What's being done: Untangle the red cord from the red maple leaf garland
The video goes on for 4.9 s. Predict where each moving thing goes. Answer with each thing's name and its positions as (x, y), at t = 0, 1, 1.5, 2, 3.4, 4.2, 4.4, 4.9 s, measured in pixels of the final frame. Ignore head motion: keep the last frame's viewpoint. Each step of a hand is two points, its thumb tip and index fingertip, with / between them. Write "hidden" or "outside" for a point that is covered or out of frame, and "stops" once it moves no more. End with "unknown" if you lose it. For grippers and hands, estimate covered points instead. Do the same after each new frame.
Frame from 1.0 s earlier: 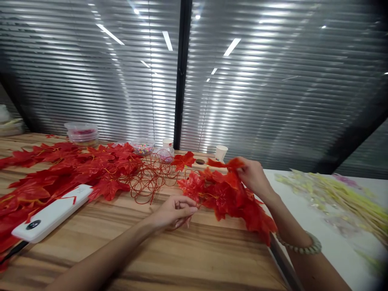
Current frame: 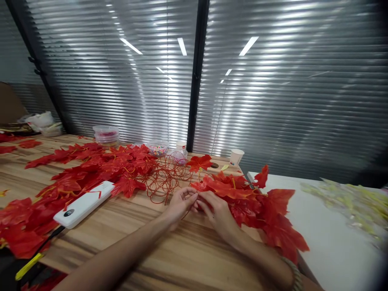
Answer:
red maple leaf sprig: (129, 182) (131, 181) (126, 172) hidden (171, 162) (198, 195) stops
left hand: (201, 195)/(197, 194) (133, 188)/(136, 171) (132, 173)/(128, 163) unknown
right hand: (201, 201)/(194, 198) (198, 208)/(195, 212) (198, 209)/(194, 212) (197, 210)/(194, 213) (196, 210)/(193, 212) (199, 208)/(194, 209) (201, 205)/(196, 207) (201, 201)/(198, 204)

